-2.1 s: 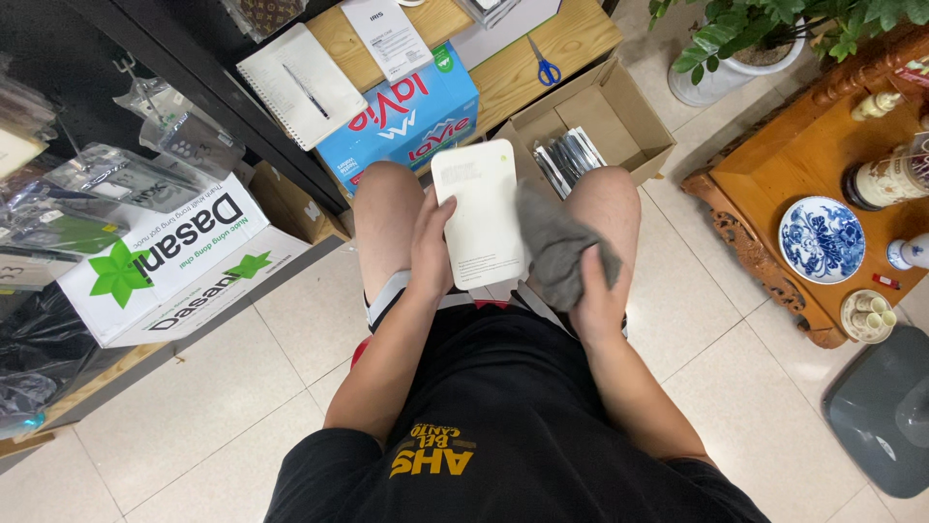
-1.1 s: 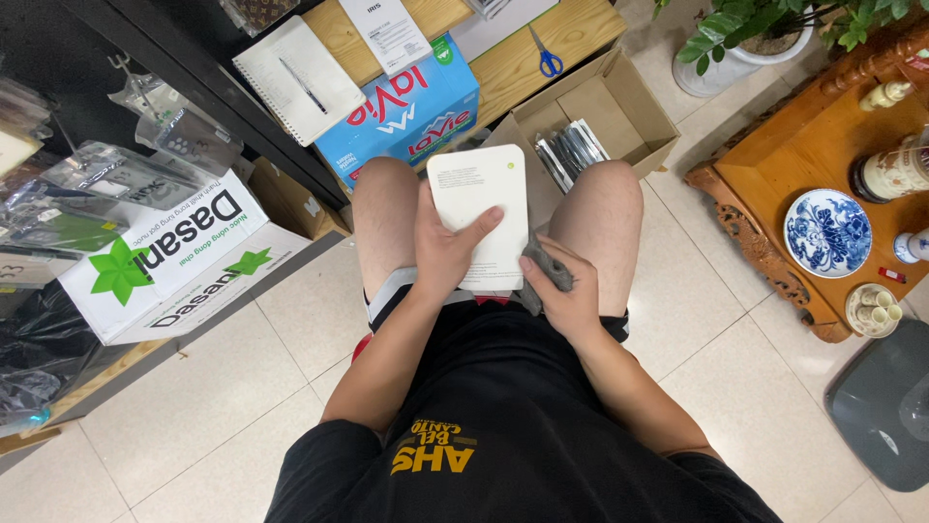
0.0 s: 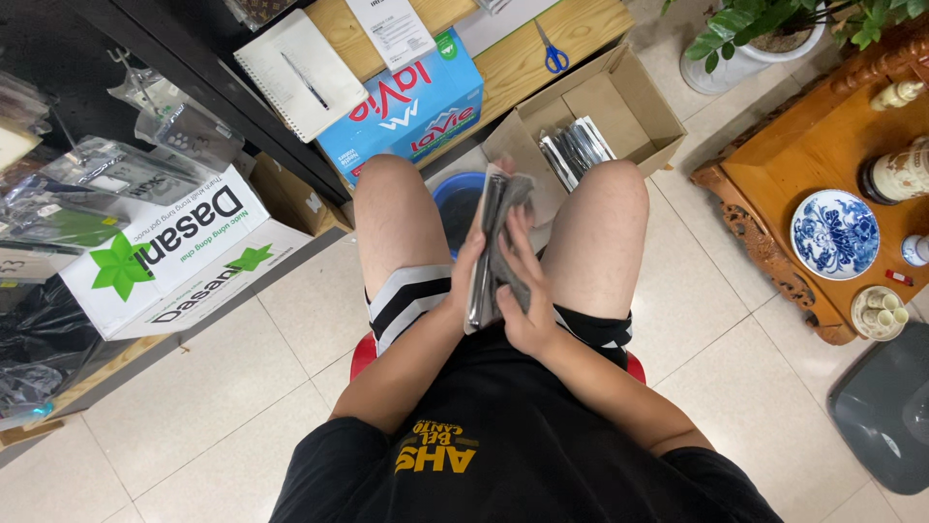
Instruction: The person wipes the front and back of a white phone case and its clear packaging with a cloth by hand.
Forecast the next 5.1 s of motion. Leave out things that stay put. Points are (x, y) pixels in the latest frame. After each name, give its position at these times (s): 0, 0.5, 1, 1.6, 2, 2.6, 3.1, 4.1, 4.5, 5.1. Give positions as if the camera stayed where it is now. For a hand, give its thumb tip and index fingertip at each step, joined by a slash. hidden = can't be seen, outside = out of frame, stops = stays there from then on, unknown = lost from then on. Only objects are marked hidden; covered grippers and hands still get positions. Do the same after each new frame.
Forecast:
white phone case pack with rounded corners: (486, 250) (445, 162) (495, 18) (375, 19) (387, 12) (386, 15) (388, 10) (370, 20) stops
gray cleaning cloth: (509, 240) (540, 226) (530, 71) (537, 77) (528, 75) (529, 70) (524, 72) (516, 73) (511, 75) (493, 31)
left hand: (481, 222)/(496, 168) (406, 119)/(456, 92) (487, 53)/(467, 34) (389, 41)/(359, 35) (400, 38)/(370, 29) (391, 50)/(356, 25) (405, 43)/(369, 20) (401, 47)/(351, 40) (392, 55)/(349, 41) (411, 9)/outside
right hand: (501, 279)/(496, 230) (551, 193)/(552, 204) (501, 75)/(507, 58) (526, 54)/(532, 68) (514, 56)/(521, 67) (512, 52)/(519, 61) (508, 57)/(512, 61) (504, 60)/(507, 61) (496, 63)/(500, 64) (501, 44)/(485, 15)

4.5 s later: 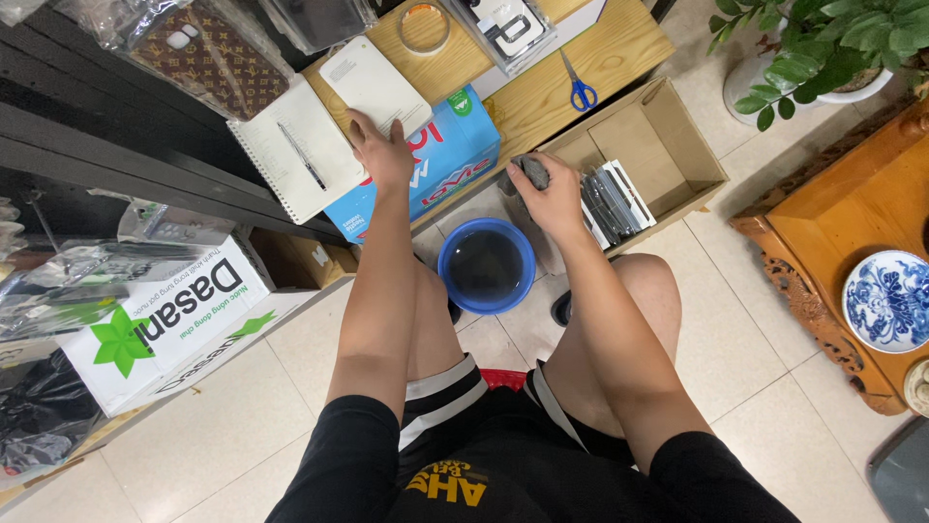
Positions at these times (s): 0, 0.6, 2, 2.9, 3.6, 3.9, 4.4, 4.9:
gray cleaning cloth: (528, 173) (511, 104) (605, 243) (625, 228) (576, 234) (581, 229) (547, 262) (579, 257)
clear IRIS box with black-rimmed phone case: (501, 20) (495, 7) (556, 283) (562, 296) (537, 329) (539, 325) (521, 275) (553, 255)
small strip of clear tape: hidden hidden hidden hidden hidden (545, 219) (463, 193) (341, 300)
left hand: (398, 126)/(351, 114) (416, 104)/(407, 88) (535, 242)/(531, 228) (542, 259)/(526, 247) (533, 227)/(532, 224) (529, 221)/(530, 223) (455, 183)/(463, 184) (322, 295)/(323, 297)
right hand: (511, 162)/(517, 159) (519, 118)/(502, 86) (613, 213)/(615, 194) (608, 205)/(605, 206) (544, 225)/(548, 223) (555, 216)/(555, 211) (507, 255)/(516, 241) (549, 220)/(560, 234)

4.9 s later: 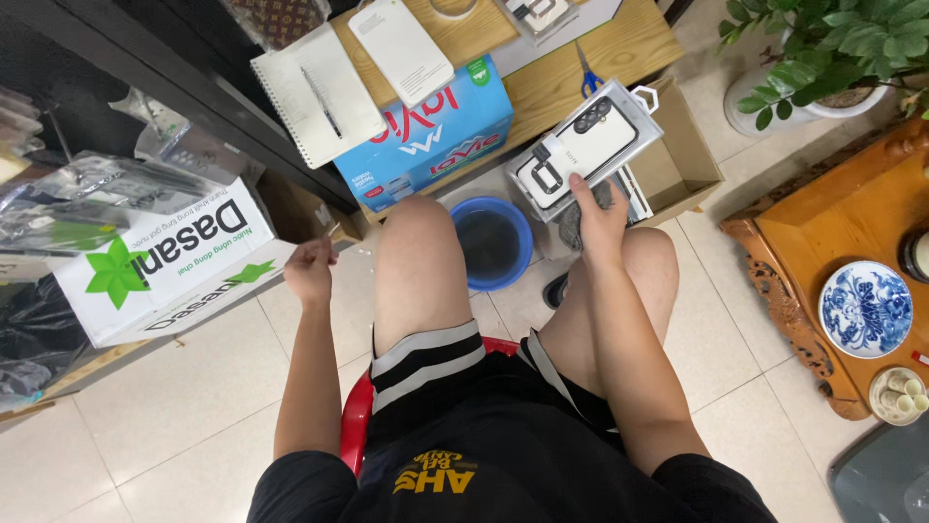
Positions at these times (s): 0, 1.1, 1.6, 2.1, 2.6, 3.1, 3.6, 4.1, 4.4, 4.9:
gray cleaning cloth: (588, 211) (582, 206) (573, 161) (552, 179) (590, 168) (538, 185) (586, 162) (539, 185) (534, 162) (517, 203)
clear IRIS box with black-rimmed phone case: (585, 147) (538, 175) (515, 148) (514, 158) (536, 199) (492, 136) (532, 199) (515, 153) (518, 144) (522, 153)
left hand: (328, 242)/(328, 244) (551, 161)/(530, 148) (518, 123)/(492, 119) (530, 137)/(489, 128) (555, 188)/(531, 177) (503, 113)/(456, 113) (555, 186)/(520, 157) (507, 130)/(483, 126) (517, 100)/(523, 122) (514, 144)/(522, 134)
right hand: (563, 171)/(572, 187) (552, 193)/(556, 187) (566, 139)/(564, 143) (542, 179)/(547, 139) (589, 142)/(588, 137) (523, 179)/(528, 142) (581, 149)/(595, 125) (533, 158)/(522, 166) (534, 157)/(527, 132) (523, 182)/(517, 146)

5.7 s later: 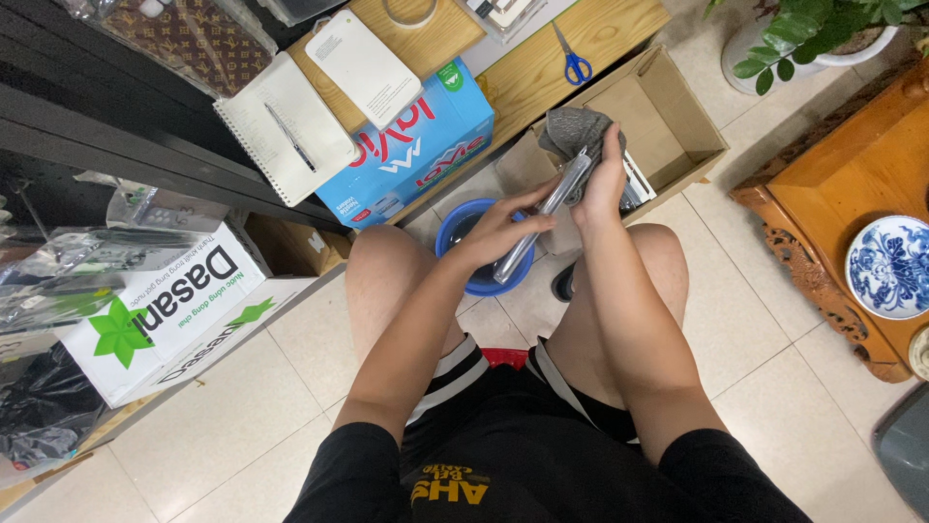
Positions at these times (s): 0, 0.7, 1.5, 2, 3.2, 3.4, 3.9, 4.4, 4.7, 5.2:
gray cleaning cloth: (572, 137) (485, 226) (579, 149) (502, 223) (525, 199) (561, 184) (553, 166) (541, 192) (581, 158) (530, 192)
clear IRIS box with black-rimmed phone case: (544, 215) (467, 154) (519, 188) (495, 172) (512, 186) (530, 200) (484, 164) (519, 191) (529, 207) (480, 157)
left hand: (564, 219)/(556, 183) (452, 137)/(467, 131) (519, 172)/(527, 142) (485, 164)/(494, 147) (517, 158)/(510, 148) (543, 185)/(544, 159) (452, 145)/(484, 150) (521, 180)/(540, 162) (528, 196)/(546, 171) (493, 155)/(456, 126)
right hand: (617, 106)/(590, 123) (482, 221)/(466, 175) (620, 114)/(589, 113) (508, 197)/(488, 152) (535, 187)/(516, 143) (570, 155)/(548, 118) (589, 150)/(558, 116) (550, 179)/(551, 123) (622, 131)/(608, 94) (520, 169)/(533, 130)

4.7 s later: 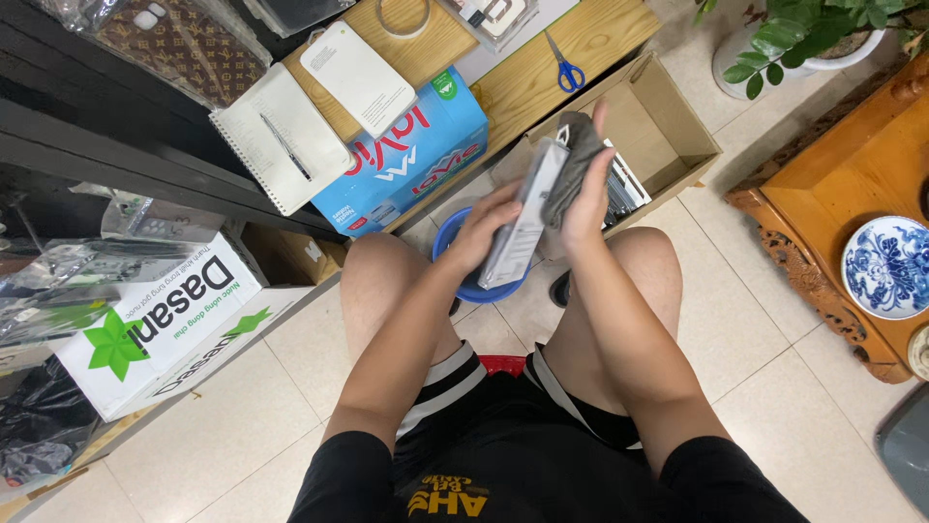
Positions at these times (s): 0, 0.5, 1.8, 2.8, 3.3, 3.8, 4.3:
gray cleaning cloth: (575, 163) (525, 197) (584, 164) (502, 229) (581, 143) (482, 237) (584, 144)
clear IRIS box with black-rimmed phone case: (524, 212) (475, 164) (530, 193) (493, 164) (536, 227) (476, 174) (522, 217)
left hand: (523, 201)/(540, 176) (487, 162)/(450, 134) (545, 204)/(512, 160) (489, 167)/(483, 123) (544, 215)/(553, 177) (466, 165)/(469, 150) (534, 217)/(538, 173)
right hand: (614, 136)/(599, 99) (514, 175)/(526, 136) (597, 141)/(596, 108) (504, 184)/(501, 157) (621, 125)/(595, 101) (491, 209)/(472, 170) (624, 120)/(595, 98)

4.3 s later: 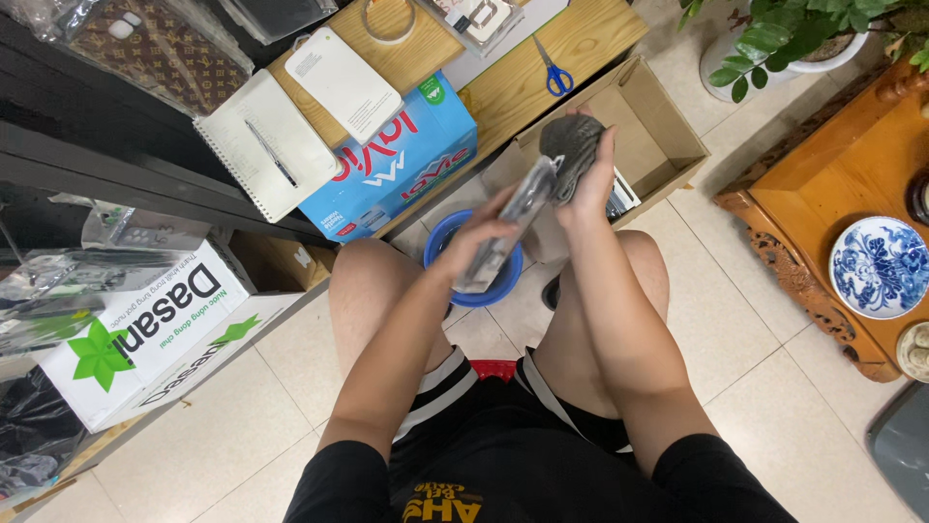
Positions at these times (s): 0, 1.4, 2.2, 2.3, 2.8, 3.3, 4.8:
gray cleaning cloth: (570, 148) (555, 167) (506, 176) (472, 194) (529, 165) (541, 173) (552, 156)
clear IRIS box with black-rimmed phone case: (509, 222) (465, 187) (434, 161) (445, 168) (499, 206) (484, 157) (469, 167)
left hand: (521, 223)/(525, 178) (439, 181)/(472, 159) (411, 151)/(422, 126) (432, 150)/(432, 122) (502, 202)/(503, 158) (452, 157)/(434, 110) (474, 169)/(429, 109)
right hand: (610, 124)/(581, 103) (607, 137)/(562, 136) (503, 180)/(507, 158) (471, 210)/(470, 171) (531, 169)/(531, 134) (531, 160)/(519, 160) (561, 143)/(566, 134)

